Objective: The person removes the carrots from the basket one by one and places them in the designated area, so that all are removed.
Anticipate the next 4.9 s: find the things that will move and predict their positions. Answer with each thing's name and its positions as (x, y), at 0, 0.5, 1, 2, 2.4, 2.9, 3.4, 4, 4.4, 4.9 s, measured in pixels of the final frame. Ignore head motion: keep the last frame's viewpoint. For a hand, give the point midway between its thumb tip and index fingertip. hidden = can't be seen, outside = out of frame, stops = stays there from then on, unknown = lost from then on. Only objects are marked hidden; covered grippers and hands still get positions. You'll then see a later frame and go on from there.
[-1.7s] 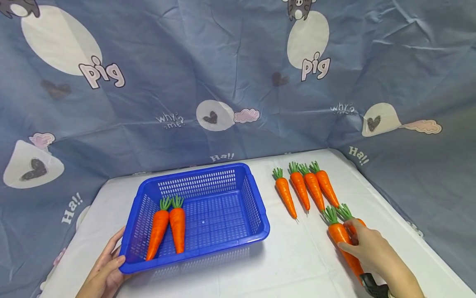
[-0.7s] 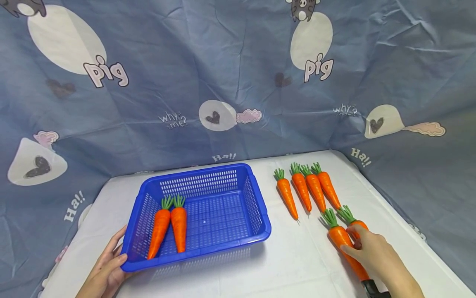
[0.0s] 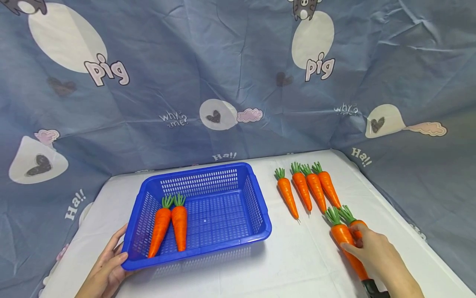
right hand: (340, 239) (339, 239) (341, 237) (330, 218) (298, 205) (255, 193) (224, 190) (191, 195) (177, 205) (174, 214)

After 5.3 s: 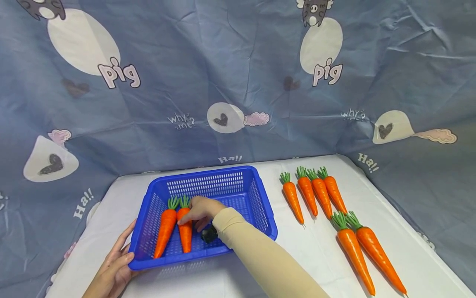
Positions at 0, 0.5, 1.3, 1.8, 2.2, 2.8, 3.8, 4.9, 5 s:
orange carrot with green top: (185, 227) (186, 224) (193, 210) (204, 202) (213, 205) (228, 205) (263, 218) (303, 235) (305, 237)
right hand: (180, 220) (180, 217) (185, 200) (195, 189) (203, 190) (218, 190) (252, 201) (292, 218) (294, 220)

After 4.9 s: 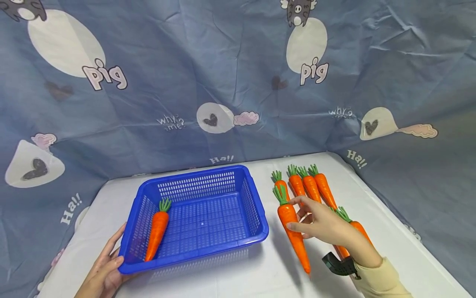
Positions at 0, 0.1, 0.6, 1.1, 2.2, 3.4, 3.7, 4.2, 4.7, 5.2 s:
orange carrot with green top: (293, 232) (296, 234) (303, 240) (312, 245) (321, 254) (326, 253) (326, 253) (320, 247) stops
right hand: (282, 215) (284, 217) (292, 222) (302, 229) (310, 238) (316, 236) (316, 233) (300, 221) (261, 205) (229, 196)

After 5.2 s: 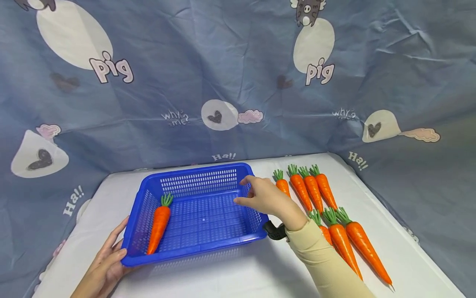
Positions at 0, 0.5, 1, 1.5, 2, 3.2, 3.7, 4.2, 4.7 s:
orange carrot with green top: (159, 226) (159, 226) (159, 226) (159, 226) (159, 226) (159, 225) (158, 223) (160, 221) (166, 217)
right hand: (232, 193) (201, 193) (179, 201) (168, 207) (163, 213) (152, 221) (152, 216) (155, 211) (161, 206)

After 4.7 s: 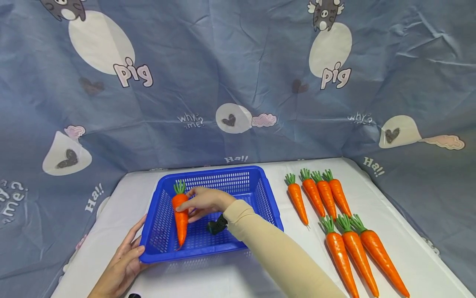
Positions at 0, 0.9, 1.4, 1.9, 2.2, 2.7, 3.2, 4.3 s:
orange carrot with green top: (181, 217) (194, 213) (205, 213) (221, 213) (230, 213) (244, 216) (257, 220) (297, 235)
right hand: (176, 206) (188, 201) (198, 201) (212, 200) (221, 200) (234, 203) (248, 206) (287, 218)

